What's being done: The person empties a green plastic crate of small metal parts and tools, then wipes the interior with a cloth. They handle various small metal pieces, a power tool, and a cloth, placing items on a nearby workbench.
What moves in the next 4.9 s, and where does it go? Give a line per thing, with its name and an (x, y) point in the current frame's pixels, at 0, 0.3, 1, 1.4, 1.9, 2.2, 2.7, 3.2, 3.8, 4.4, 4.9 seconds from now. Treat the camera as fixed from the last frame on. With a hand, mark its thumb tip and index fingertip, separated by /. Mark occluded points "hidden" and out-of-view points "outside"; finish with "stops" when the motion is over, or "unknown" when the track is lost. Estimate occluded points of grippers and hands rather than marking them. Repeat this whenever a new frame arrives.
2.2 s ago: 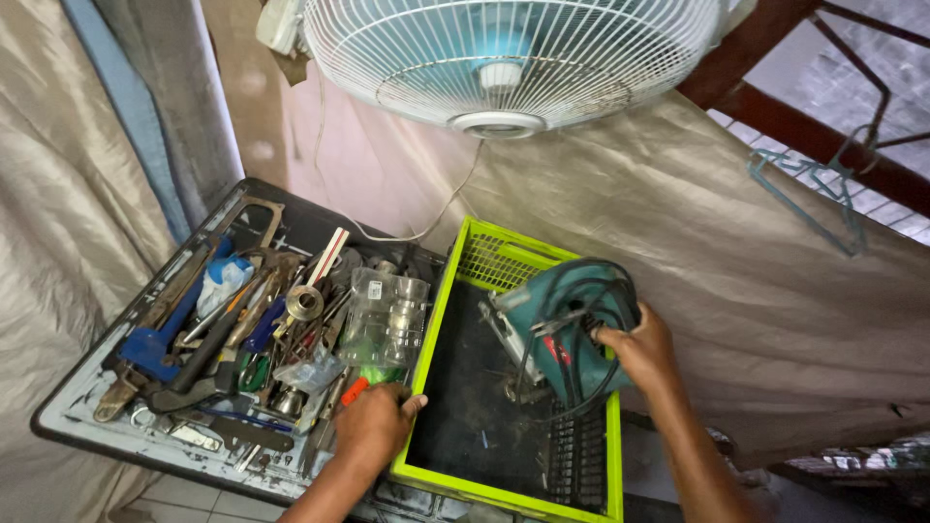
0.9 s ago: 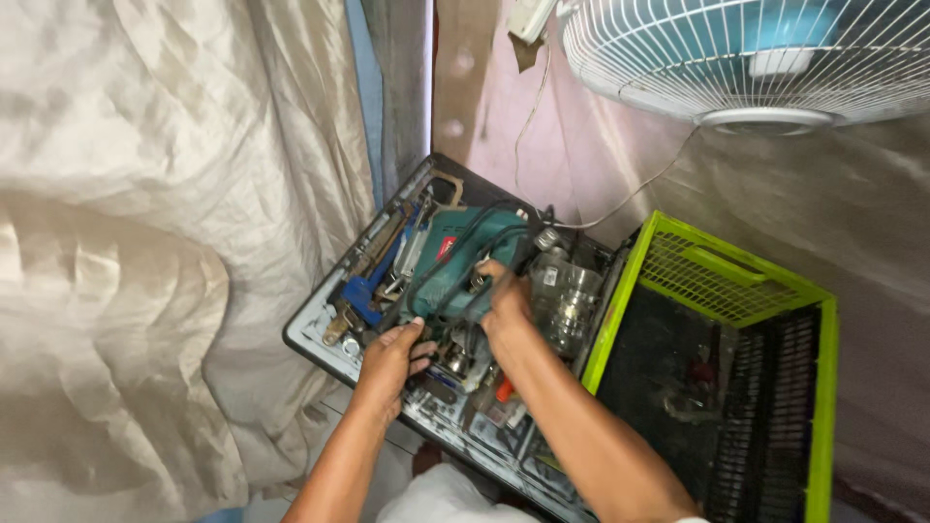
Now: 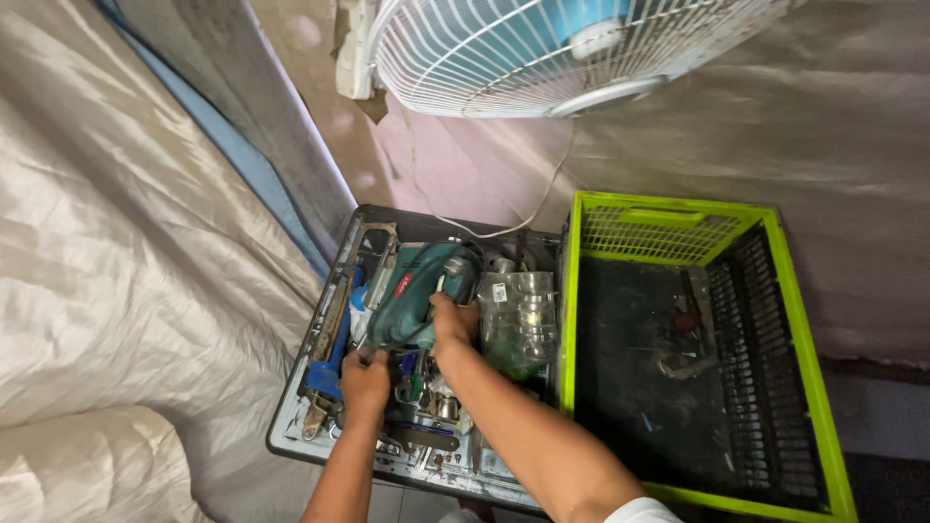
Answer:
small dark red piece: (684, 323) (684, 323) (684, 323) (684, 323) (676, 313) (671, 307) (661, 296) (627, 359) (631, 375) outside hidden
left hand: (383, 348)/(381, 353) (394, 355)/(349, 342) (389, 356)/(355, 336) (548, 388)/(546, 369) (587, 416)/(576, 392) (590, 416)/(574, 391) (588, 407)/(576, 378) (630, 381)/(625, 336) (624, 395)/(619, 364) (626, 385)/(625, 355) (620, 384)/(625, 361)
right hand: (433, 296)/(451, 296) (436, 297)/(470, 300) (478, 301)/(484, 291) (754, 302)/(742, 299) (690, 305)/(721, 305) (684, 319)/(703, 321) (671, 287)/(654, 304) (638, 350)/(621, 338) (616, 384)/(619, 354) outside outside/(791, 517)

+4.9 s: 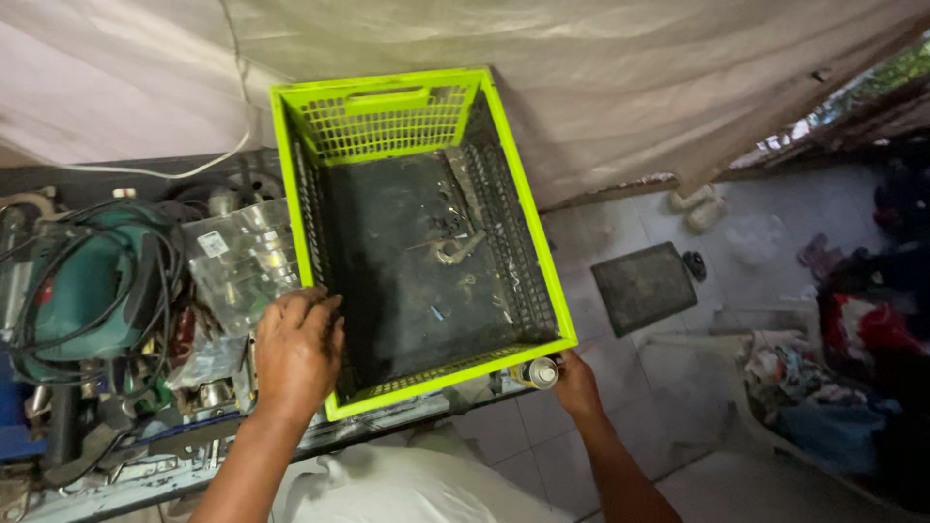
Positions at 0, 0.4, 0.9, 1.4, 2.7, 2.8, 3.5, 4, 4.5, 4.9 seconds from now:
small dark metal ring piece: hidden hidden hidden hidden (427, 228) (413, 243) (328, 327) (367, 311) (326, 315) (173, 406)
left hand: (338, 322)/(335, 297) (321, 333)/(321, 310) (307, 341)/(309, 314) (304, 346)/(306, 316) (311, 346)/(311, 318) (317, 344)/(307, 318) (325, 333)/(337, 318) (350, 336)/(359, 321) (341, 325)/(331, 321) (163, 413)/(172, 401)
right hand: (548, 359)/(546, 349) (627, 346)/(628, 339) (452, 240)/(457, 228) (435, 244)/(450, 235) (419, 245)/(421, 230) (407, 259)/(408, 242) (330, 345)/(318, 315) (387, 297)/(383, 305) (337, 327)/(327, 305) (352, 317)/(339, 290)

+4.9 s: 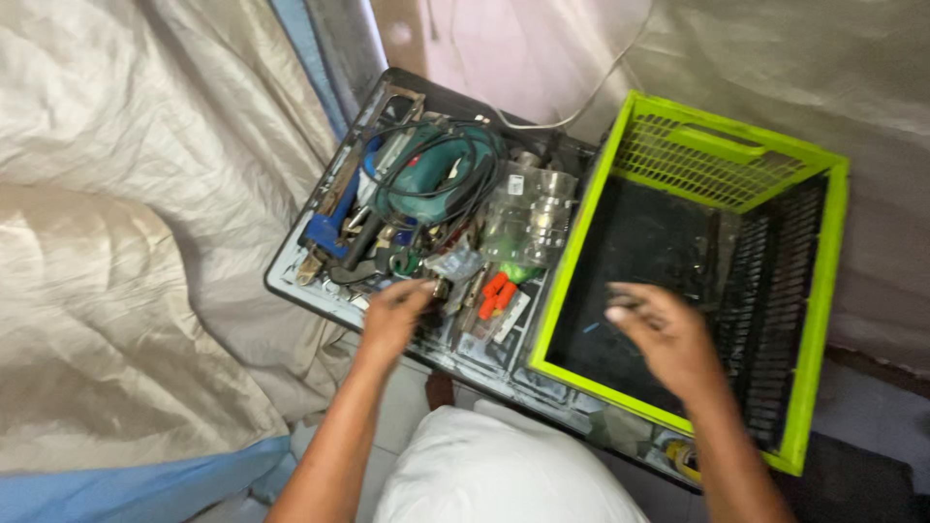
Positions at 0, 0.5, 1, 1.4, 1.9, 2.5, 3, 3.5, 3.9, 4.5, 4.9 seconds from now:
small dark metal ring piece: (434, 289) (376, 335) (368, 322) (448, 324) (598, 328) (597, 330) (598, 333) (629, 282) (637, 292) (635, 303) (637, 302)
small dark metal ring piece: hidden hidden hidden hidden hidden hidden (665, 251) (657, 286) (664, 302) stops
left hand: (430, 289)/(432, 285) (384, 338)/(376, 331) (388, 320)/(367, 306) (566, 328)/(569, 309) (586, 342)/(594, 319) (582, 341)/(593, 320) (589, 344)/(598, 322) (646, 302)/(643, 274) (638, 301)/(642, 289) (622, 289)/(635, 306) (624, 288)/(636, 309)
right hand: (614, 315)/(613, 288) (648, 322)/(650, 305) (743, 300)/(744, 292) (701, 251)/(700, 251) (662, 287)/(669, 274) (662, 285)/(669, 279) (655, 255)/(666, 247) (659, 303)/(668, 279) (661, 319)/(679, 284) (687, 309)/(665, 299) (683, 308)/(661, 299)

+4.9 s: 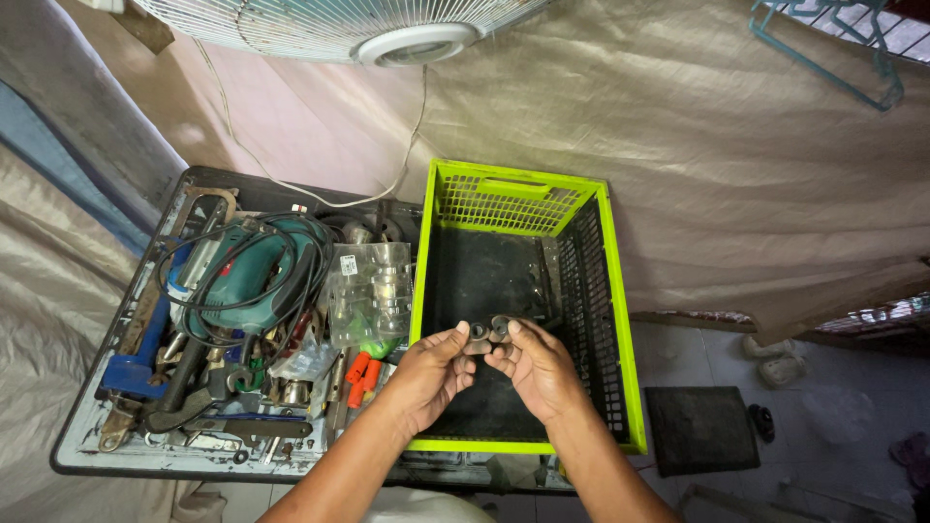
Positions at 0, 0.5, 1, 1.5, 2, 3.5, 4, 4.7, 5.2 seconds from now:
small dark metal ring piece: (478, 333) (460, 326) (461, 336) (383, 331) (154, 450) (175, 473) hidden hidden hidden
small dark metal ring piece: (500, 325) (502, 323) (479, 336) (463, 317) (273, 401) hidden hidden (265, 450) (265, 450)
left hand: (463, 324)/(480, 339) (471, 335)/(462, 324) (475, 344)/(469, 332) (399, 334)/(396, 324) (177, 438)/(155, 437) (186, 472)/(168, 455) (312, 395)/(310, 381) (329, 415)/(328, 405) (382, 364)/(377, 345)
right hand: (516, 325)/(499, 321) (501, 338)/(514, 297) (487, 349)/(503, 303) (465, 331)/(461, 299) (280, 418)/(271, 397) (266, 393)/(272, 381) (557, 254)/(557, 250) (524, 301)/(537, 296) (495, 263)/(503, 259)

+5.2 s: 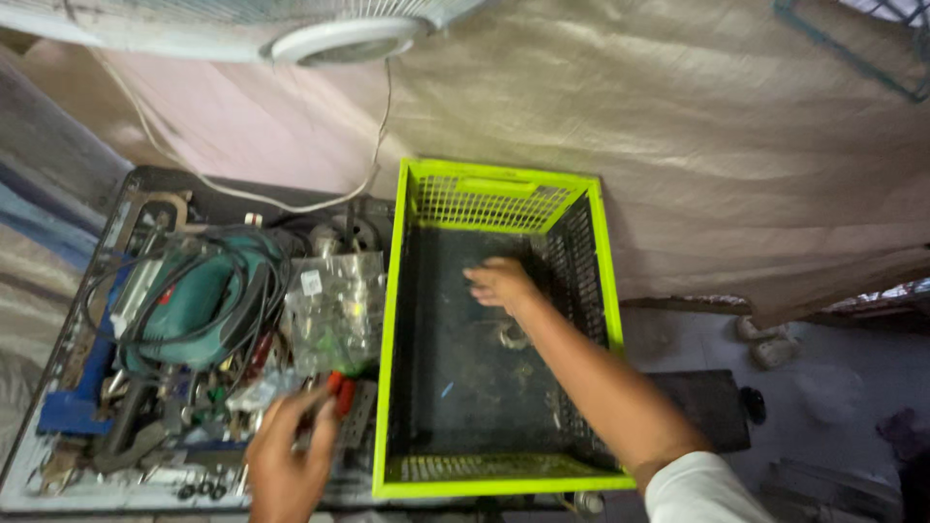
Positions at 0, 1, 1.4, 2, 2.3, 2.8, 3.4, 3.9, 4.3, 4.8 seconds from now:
small dark metal ring piece: hidden (341, 349) (345, 366) (372, 372) (374, 366) (390, 362) (400, 372) (401, 373) (402, 376) (395, 382)
small dark metal ring piece: hidden hidden hidden hidden (498, 255) (445, 326) (435, 360) stops
left hand: (327, 408)/(322, 387) (357, 362)/(344, 337) (363, 373)/(350, 345) (380, 385)/(359, 352) (381, 377)/(355, 342) (396, 377)/(366, 331) (405, 388)/(380, 340) (407, 389)/(384, 341) (409, 390)/(393, 350) (402, 395)/(387, 351)
right hand: (467, 271)/(477, 263) (494, 255)/(495, 260) (511, 284)/(519, 275) (518, 278)/(519, 276) (490, 256)/(499, 263) (445, 344)/(448, 312) (433, 379)/(434, 354) stops

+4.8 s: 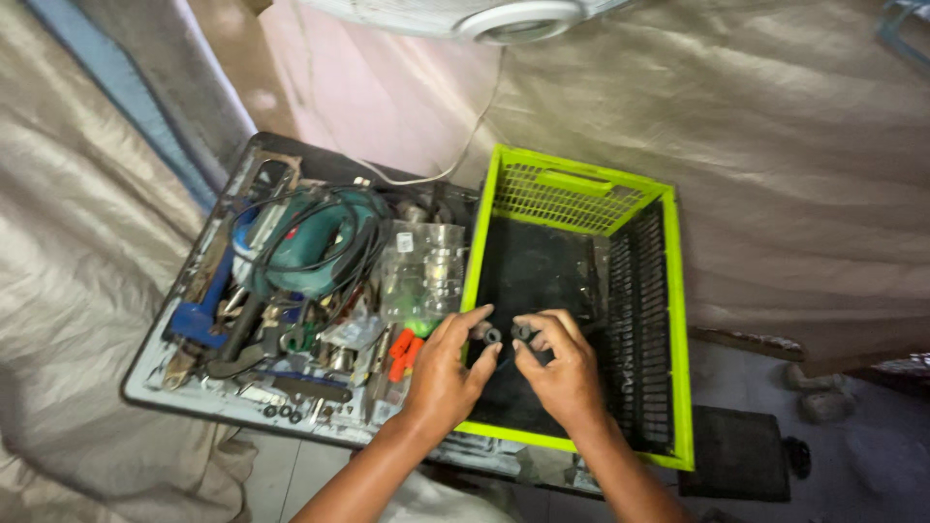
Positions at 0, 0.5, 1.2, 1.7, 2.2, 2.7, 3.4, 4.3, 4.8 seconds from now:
small dark metal ring piece: (491, 336) (318, 333) (229, 415) (232, 408) (207, 421) hidden hidden hidden hidden
small dark metal ring piece: (522, 331) (450, 335) (350, 424) (322, 421) (288, 418) hidden hidden hidden hidden
long thin metal file: (593, 272) (593, 272) (593, 272) (593, 272) (593, 272) (593, 272) (593, 272) (557, 287) (531, 285)
left hand: (496, 349)/(488, 306) (330, 341)/(312, 309) (241, 420)/(226, 397) (250, 414)/(231, 396) (269, 404)/(237, 394) (370, 378)/(348, 368) (420, 355)/(410, 346) (573, 300)/(565, 312) (569, 316)/(562, 331)
right hand: (518, 344)/(521, 319) (440, 352)/(443, 327) (349, 437)/(348, 418) (341, 428)/(344, 407) (432, 425)/(420, 409) (592, 315)/(596, 315) (602, 311)/(600, 316) (581, 354)/(580, 352) (566, 354)/(566, 349)

